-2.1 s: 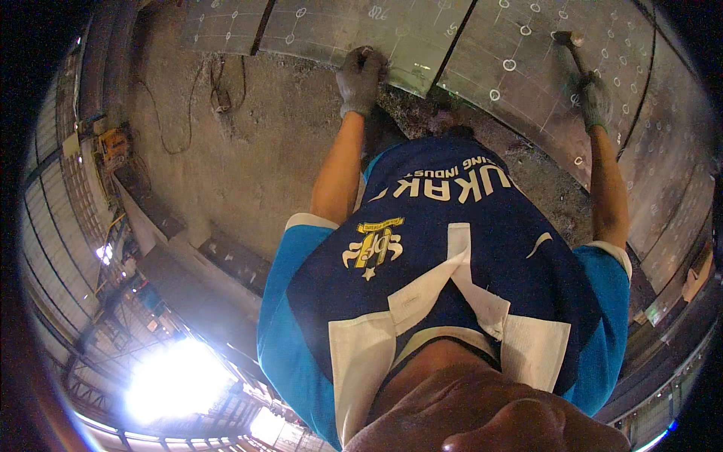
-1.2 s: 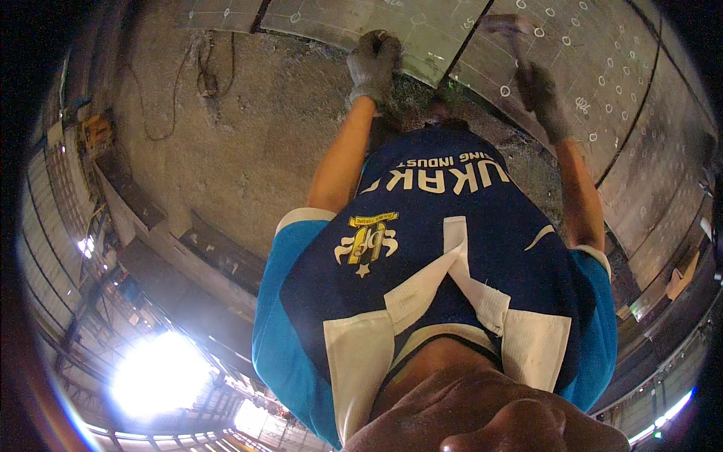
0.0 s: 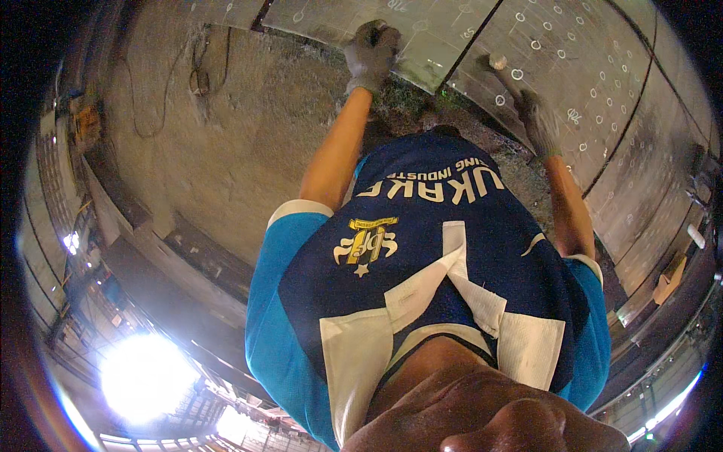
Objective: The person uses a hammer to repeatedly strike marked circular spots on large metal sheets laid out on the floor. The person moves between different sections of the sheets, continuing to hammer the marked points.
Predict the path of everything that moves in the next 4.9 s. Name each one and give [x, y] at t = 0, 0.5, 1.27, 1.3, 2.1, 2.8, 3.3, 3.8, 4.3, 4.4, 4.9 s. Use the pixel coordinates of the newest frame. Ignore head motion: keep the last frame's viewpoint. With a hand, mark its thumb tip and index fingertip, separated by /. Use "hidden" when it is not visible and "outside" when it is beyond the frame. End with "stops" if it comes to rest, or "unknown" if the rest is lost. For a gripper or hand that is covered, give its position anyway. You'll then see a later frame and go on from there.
hammer: [505, 79] [503, 93] [503, 91] [503, 91] [447, 32] [461, 64] [483, 75] [489, 74] [488, 70] [488, 69] [399, 30]
small metal center punch: [378, 28] [392, 15] [392, 14] [393, 14] [326, 15] [277, 23] [295, 14] [299, 14] [296, 15] [307, 9] [316, 7]
left hand: [392, 32]/[387, 30] [409, 21]/[395, 18] [411, 20]/[397, 17] [411, 20]/[397, 17] [415, 18]/[400, 5] [291, 22]/[289, 20] [307, 16]/[303, 15] [312, 15]/[306, 14] [309, 15]/[307, 16] [319, 11]/[317, 12] [326, 7]/[318, 12]
right hand: [525, 97]/[517, 94] [522, 120]/[519, 104] [522, 120]/[520, 106] [523, 121]/[520, 107] [473, 33]/[473, 36] [486, 76]/[481, 67] [507, 85]/[501, 75] [508, 85]/[502, 76] [502, 79]/[500, 72] [507, 80]/[500, 74] [424, 52]/[427, 43]

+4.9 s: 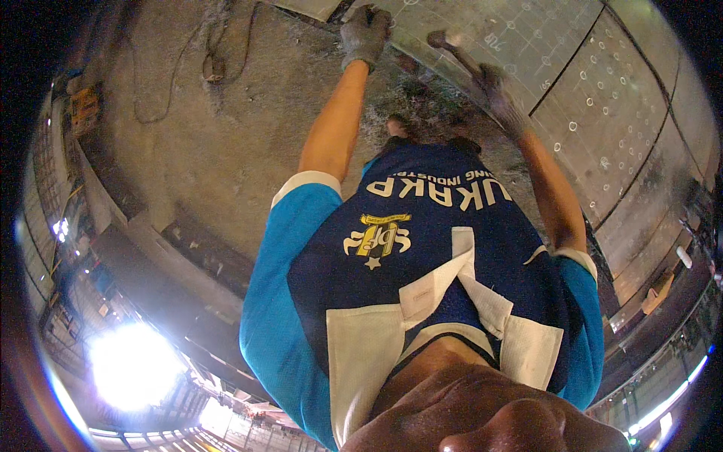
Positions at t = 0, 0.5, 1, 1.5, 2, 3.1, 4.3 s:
hammer: [455, 52] [452, 7] [481, 66] [475, 75] [475, 78] [466, 14] [494, 62]
small metal center punch: [373, 11] [393, 9] [350, 2] hidden hidden outside hidden
left hand: [386, 14]/[372, 16] [397, 15]/[390, 7] [363, 5]/[361, 5] outside outside [416, 7]/outside [676, 173]/[674, 163]
right hand: [478, 79]/[480, 69] outside/[458, 6] [500, 91]/[502, 84] [496, 105]/[497, 94] [493, 104]/[497, 92] [488, 46]/[486, 36] [510, 103]/[511, 94]

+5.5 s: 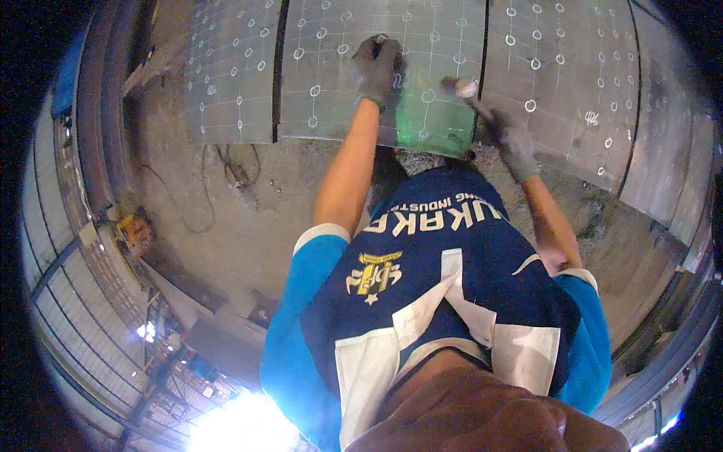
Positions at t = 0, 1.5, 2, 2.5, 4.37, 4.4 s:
hammer: [473, 99] [496, 101] [490, 91] [461, 19] [503, 99] [503, 99]
small metal center punch: [378, 42] [374, 43] [381, 41] [399, 37] [439, 45] [438, 45]
left hand: [393, 46]/[394, 48] [386, 46]/[382, 44] [397, 45]/[386, 43] [412, 44]/[399, 38] [453, 53]/[448, 54] [453, 54]/[448, 55]
right hand: [493, 125]/[493, 115] [517, 140]/[515, 125] [509, 125]/[508, 110] [454, 36]/[442, 14] [523, 131]/[524, 117] [523, 131]/[524, 118]

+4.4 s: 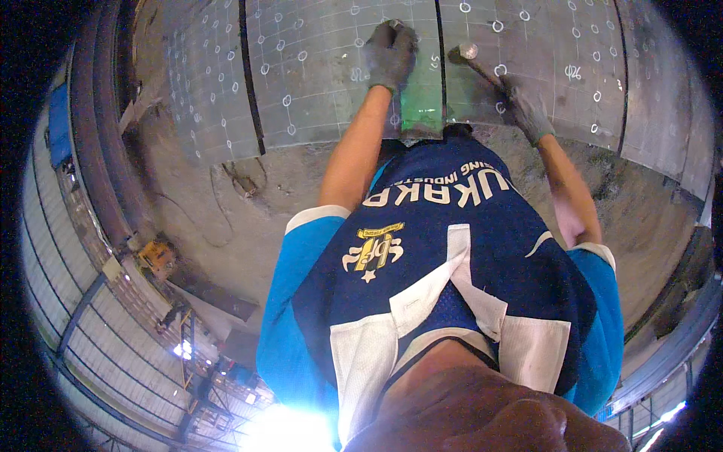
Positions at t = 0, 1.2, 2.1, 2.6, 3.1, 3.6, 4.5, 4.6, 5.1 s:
hammer: [477, 66] [461, 69] [455, 77] outside [451, 50] [444, 71] [446, 67] [423, 45] outside
small metal center punch: [393, 27] [357, 15] [364, 10] [379, 11] [342, 7] [331, 5] [337, 1] [338, 1] [359, 2]
left hand: [409, 32]/[406, 34] [374, 18]/[372, 17] [378, 14]/[374, 13] [388, 17]/[380, 12] [360, 7]/[354, 3] [344, 2]/[346, 7] outside/[347, 0] [349, 2]/[350, 6] [365, 6]/[355, 4]
right hand: [503, 96]/[503, 82] [495, 94]/[489, 82] [487, 95]/[483, 82] [432, 5]/outside [481, 70]/[479, 57] [479, 83]/[477, 74] [484, 86]/[476, 77] [454, 59]/[454, 54] [423, 2]/[430, 4]

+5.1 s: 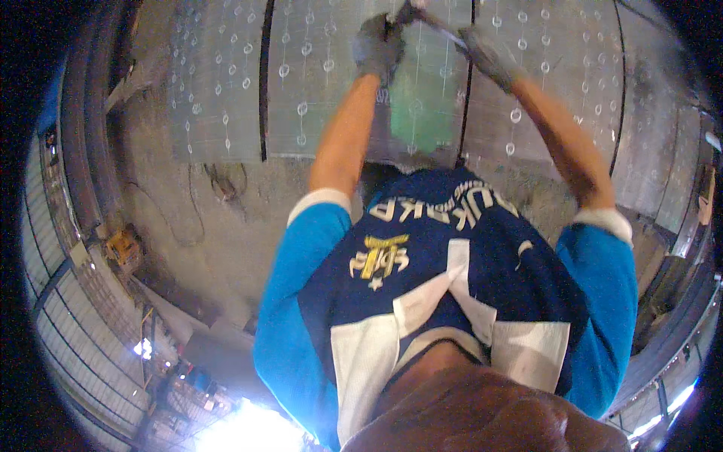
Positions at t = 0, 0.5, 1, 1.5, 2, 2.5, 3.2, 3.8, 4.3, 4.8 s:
hammer: [430, 21] [476, 109] [467, 109] [467, 108] [476, 109] [476, 52] [495, 68] [467, 95] [466, 96] [466, 83]
small metal center punch: [391, 23] [386, 9] [428, 19] [432, 18] [440, 25] [434, 24] [421, 11] [399, 1] [403, 2] outside
left hand: [396, 28]/[386, 24] [403, 15]/[398, 10] [442, 29]/[438, 31] [447, 30]/[442, 33] [450, 33]/[436, 25] [447, 34]/[438, 27] [439, 20]/[433, 13] [412, 6]/[410, 7] [415, 7]/[411, 8] [425, 6]/[417, 4]
right hand: [456, 38]/[460, 41] [504, 131]/[500, 118] [497, 133]/[492, 120] [495, 134]/[495, 120] [502, 126]/[499, 118] [491, 82]/[495, 84] [512, 93]/[508, 100] [491, 112]/[491, 107] [489, 115]/[488, 105] [494, 101]/[491, 96]

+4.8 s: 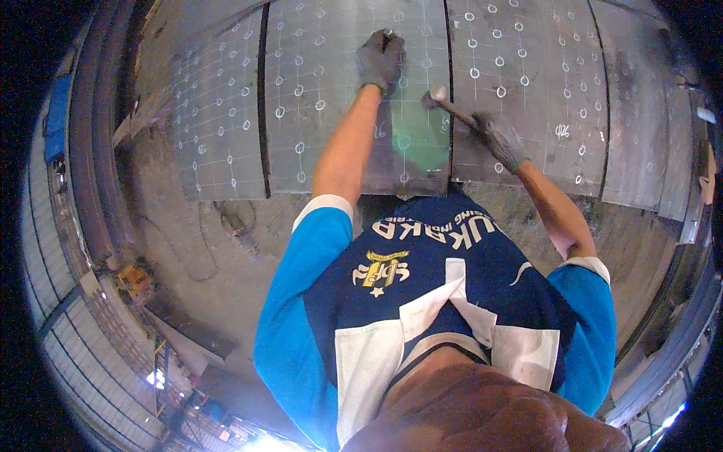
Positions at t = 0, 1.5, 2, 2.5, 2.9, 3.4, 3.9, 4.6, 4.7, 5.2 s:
hammer: [450, 108] [439, 123] [437, 124] [439, 118] outside [449, 95] [450, 123] [446, 124] [446, 123] [452, 62]
small metal center punch: [387, 35] [353, 25] [352, 27] [355, 26] [364, 25] [335, 25] [402, 15] [405, 19] stops
left hand: [400, 40]/[393, 38] [364, 29]/[361, 31] [364, 29]/[360, 31] [369, 26]/[361, 26] [371, 30]/[363, 29] [350, 26]/[350, 26] [419, 23]/[413, 24] stops
right hand: [477, 123]/[475, 118] [471, 129]/[464, 120] [468, 129]/[464, 121] [465, 127]/[463, 120] [409, 10]/outside [476, 111]/[470, 101] [482, 139]/[477, 130] [474, 142]/[474, 133] [475, 143]/[475, 133] [475, 89]/[473, 86]

